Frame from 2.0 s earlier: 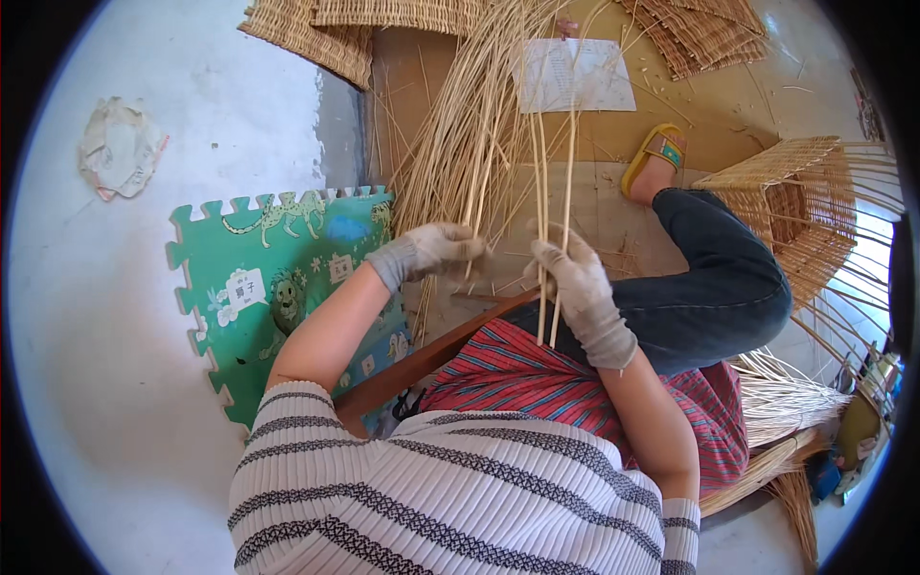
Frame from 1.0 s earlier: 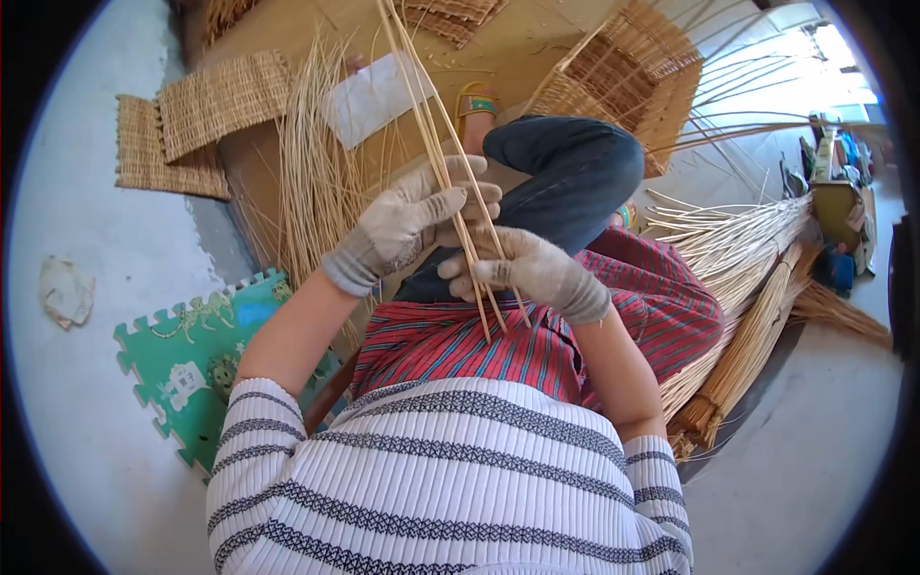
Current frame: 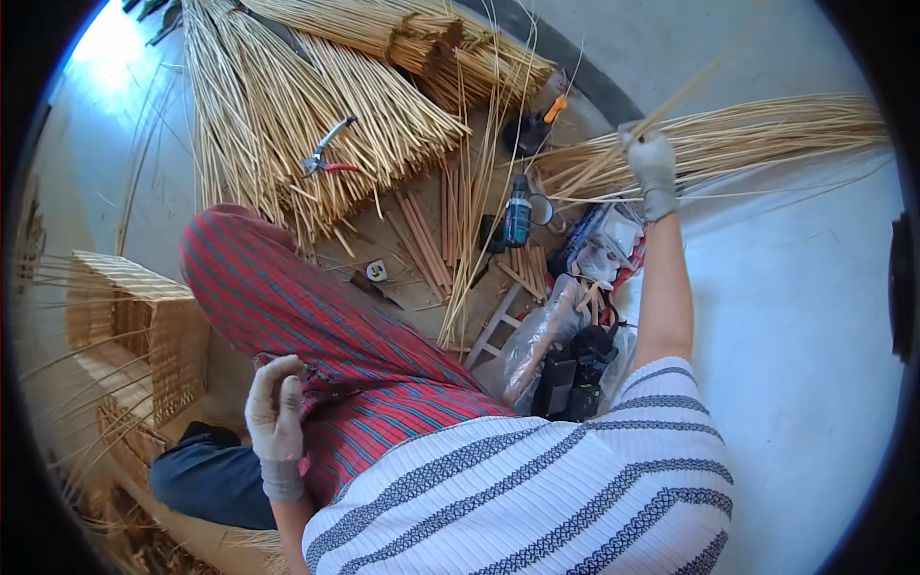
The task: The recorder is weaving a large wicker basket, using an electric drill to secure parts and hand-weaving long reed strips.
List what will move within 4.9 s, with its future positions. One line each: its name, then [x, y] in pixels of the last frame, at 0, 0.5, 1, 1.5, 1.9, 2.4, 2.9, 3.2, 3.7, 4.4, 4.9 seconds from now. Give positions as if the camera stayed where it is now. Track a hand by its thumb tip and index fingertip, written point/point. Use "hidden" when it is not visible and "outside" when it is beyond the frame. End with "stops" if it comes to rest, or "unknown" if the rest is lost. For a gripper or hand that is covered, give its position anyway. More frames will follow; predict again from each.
large wicker basket: [137, 338] [137, 338] [137, 338] [137, 338] [127, 342] [160, 358] [168, 347] [166, 353] [162, 356] [161, 375] [155, 444]
small bunch of reed strips: [676, 98] [668, 199] [565, 232] [235, 352] [230, 337] [260, 376] [275, 365] [266, 354] [240, 375] [217, 380] [208, 376]
left hand: [291, 380]/[292, 364] [296, 377]/[297, 362] [297, 372]/[302, 359] [179, 411]/[178, 377] [201, 421]/[208, 403] [230, 388]/[244, 370] [229, 373]/[237, 370] [223, 366]/[232, 368] [230, 370]/[231, 364] [217, 383]/[224, 371] [195, 407]/[196, 375]
right hand: [620, 130]/[627, 131] [563, 192]/[568, 197] [583, 178]/[585, 178] [225, 388]/[204, 391] [183, 387]/[162, 388] [225, 389]/[222, 374] [219, 380]/[235, 376] [231, 374]/[239, 366] [226, 383]/[236, 382] [215, 389]/[223, 395] [203, 411]/[208, 393]

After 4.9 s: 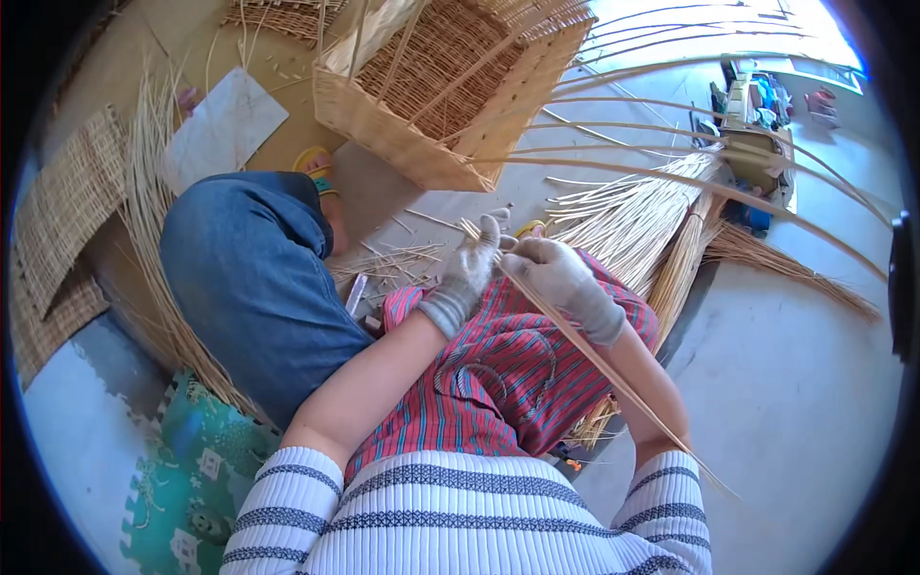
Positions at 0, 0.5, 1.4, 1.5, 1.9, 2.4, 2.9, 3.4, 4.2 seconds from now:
large wicker basket: [446, 79] [446, 79] [455, 94] [457, 93] [460, 56] [526, 71] [556, 79] [483, 114] [509, 64]
small bunch of reed strips: [589, 352] [608, 322] [645, 305] [644, 311] [592, 331] [567, 320] [545, 286] [548, 336] [573, 329]
left hand: [491, 215]/[508, 218] [506, 210]/[521, 216] [498, 207]/[508, 206] [498, 206]/[508, 205] [450, 207]/[458, 209] [435, 204]/[445, 207] [430, 196]/[441, 200] [421, 201]/[429, 205] [429, 179]/[437, 194]
right hand: [510, 259]/[512, 259] [527, 221]/[526, 230] [509, 219]/[522, 228] [508, 218]/[520, 227] [493, 191]/[495, 201] [616, 193]/[615, 188] [524, 123]/[550, 94] [470, 232]/[480, 185] [502, 181]/[500, 152]

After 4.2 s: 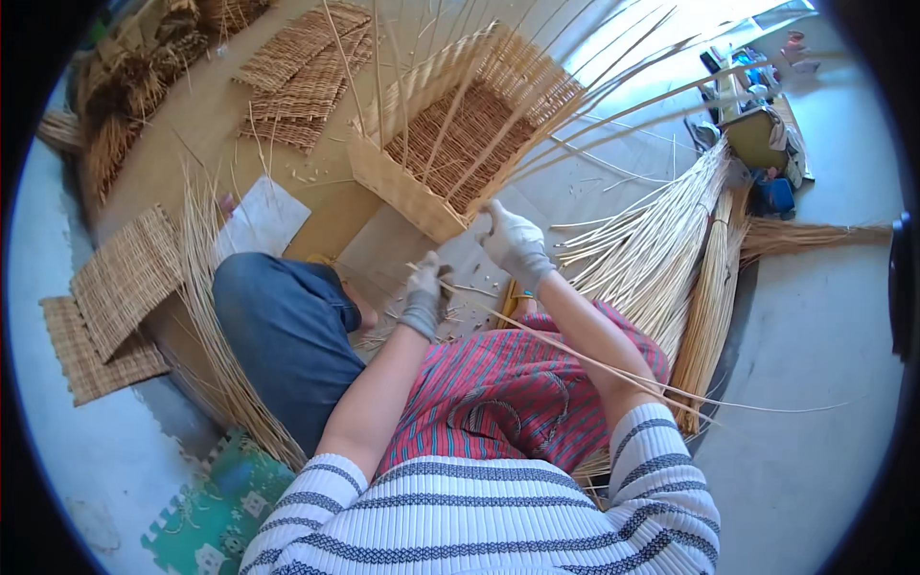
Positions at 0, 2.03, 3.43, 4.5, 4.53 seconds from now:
large wicker basket: [463, 132] [462, 209] [493, 200] [504, 220] [502, 220]
small bunch of reed strips: [589, 359] [644, 418] [561, 405] [614, 430] [615, 428]
left hand: [429, 247]/[440, 259] [511, 320]/[523, 322] [448, 290]/[462, 298] [511, 319]/[523, 323] [511, 319]/[523, 322]
right hand: [485, 235]/[479, 210] [513, 316]/[507, 329] [595, 281]/[580, 278] [526, 347]/[532, 353] [528, 345]/[531, 353]

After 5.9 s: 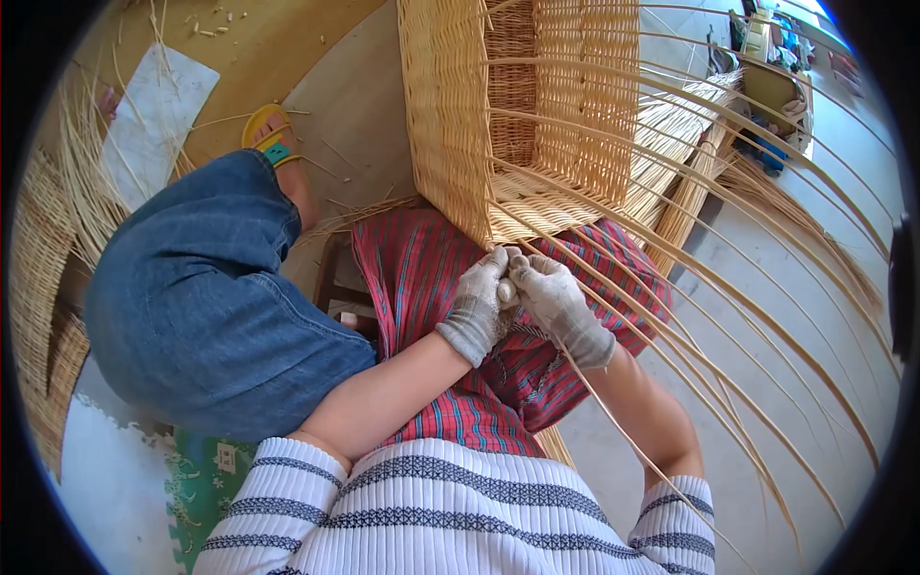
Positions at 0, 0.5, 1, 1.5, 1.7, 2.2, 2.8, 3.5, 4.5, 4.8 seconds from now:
large wicker basket: [517, 112] [518, 83] [428, 34] [511, 5] [500, 9] outside [450, 21] [360, 50] [465, 148] [512, 240]
left hand: [497, 247]/[514, 259] [488, 214]/[498, 230] [238, 199]/[257, 165] [449, 177]/[460, 144] [429, 171]/[436, 145] outside [267, 131]/[258, 142] [245, 156]/[251, 162] [182, 199]/[179, 153] [298, 282]/[266, 241]
right hand: [510, 264]/[504, 268] [517, 234]/[499, 249] [608, 151]/[607, 132] [638, 85]/[625, 76] [627, 83]/[614, 62] [386, 162]/[406, 134] [499, 108]/[500, 102] [497, 156]/[530, 127] [624, 162]/[636, 151] [560, 219]/[611, 138]

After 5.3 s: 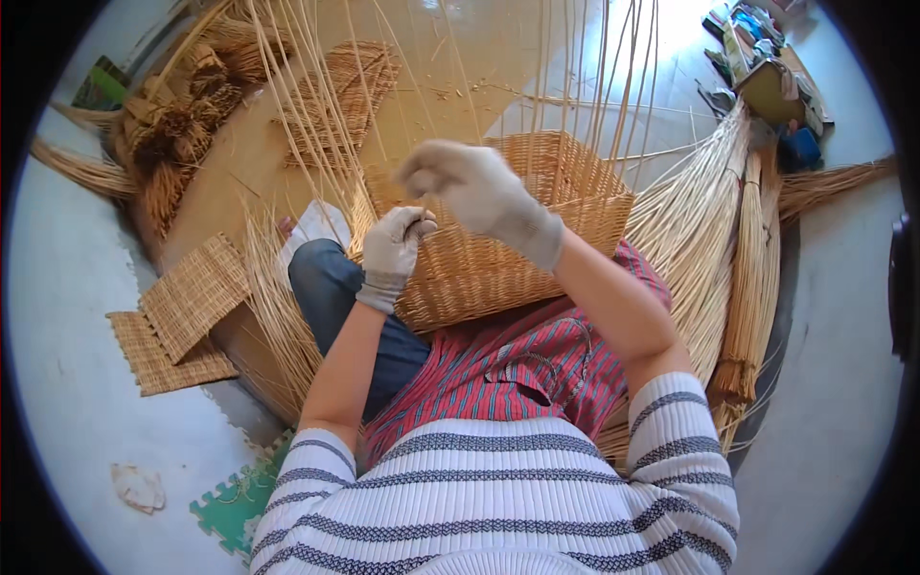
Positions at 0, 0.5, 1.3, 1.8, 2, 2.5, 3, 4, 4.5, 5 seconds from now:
large wicker basket: [496, 237] [491, 229] [493, 225] [492, 226] [495, 222] [494, 219] [486, 235] [497, 223] [510, 222] [517, 218]
red-handled pruning shears: [677, 338] [677, 338] [677, 338] [677, 338] [677, 338] [677, 338] [677, 338] [677, 338] [677, 338] [656, 334]
single long reed stake: hidden hidden hidden hidden hidden [520, 122] [462, 125] [493, 140] [511, 153] [454, 137]
left hand: [427, 226]/[427, 219] [429, 206]/[428, 207] [444, 164]/[449, 171] [508, 215]/[505, 215] [483, 184]/[493, 178] [513, 177]/[530, 172] [479, 201]/[484, 191] [494, 188]/[496, 186] [494, 196]/[493, 192] [472, 191]/[478, 185]
right hand: [438, 186]/[413, 168] [472, 104]/[471, 93] [521, 204]/[523, 185] [574, 215]/[582, 200] [539, 228]/[542, 198] [571, 61]/[569, 63] [446, 49]/[437, 34] [553, 193]/[550, 174] [687, 302]/[693, 297] [642, 353]/[670, 328]

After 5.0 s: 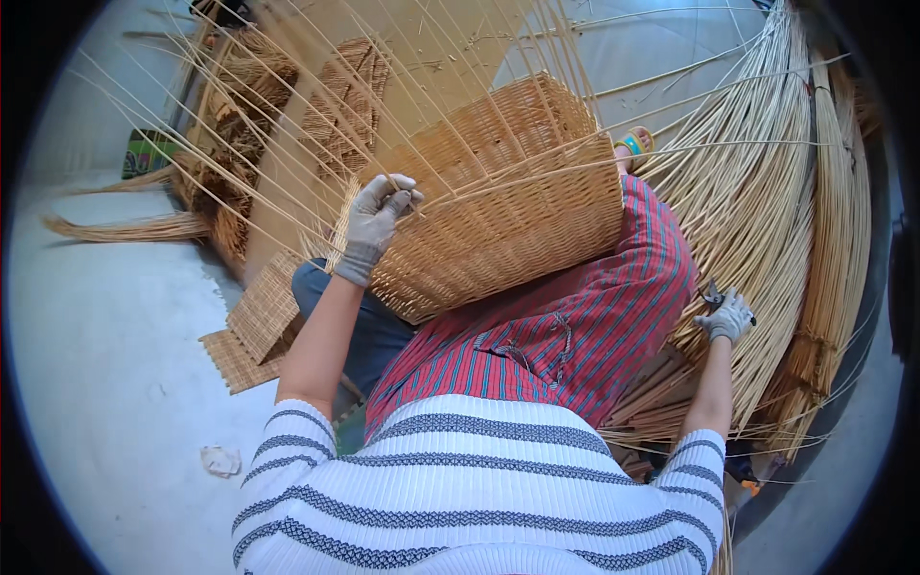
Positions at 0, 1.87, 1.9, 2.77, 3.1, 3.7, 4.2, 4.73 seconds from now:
large wicker basket: [482, 198] [456, 219] stops
red-handled pruning shears: [714, 299] [424, 276] [427, 279] [398, 250] [394, 273] [379, 271] [452, 350] [704, 329]
single long reed stake: [367, 151] [372, 182] [369, 178] [329, 143] [344, 165] [338, 165] [349, 153] [352, 157]
left hand: [406, 194]/[410, 185] [381, 168]/[377, 170] [370, 164]/[368, 168] [352, 143]/[354, 150] [360, 175]/[366, 181] [361, 175]/[366, 174] [367, 159]/[369, 158] [385, 178]/[383, 175]
right hand: [698, 321]/[735, 289] [493, 267]/[498, 232] [493, 270]/[500, 236] [483, 237]/[480, 199] [485, 261]/[496, 220] [486, 247]/[494, 231] [598, 296]/[637, 273] [722, 295]/[733, 303]

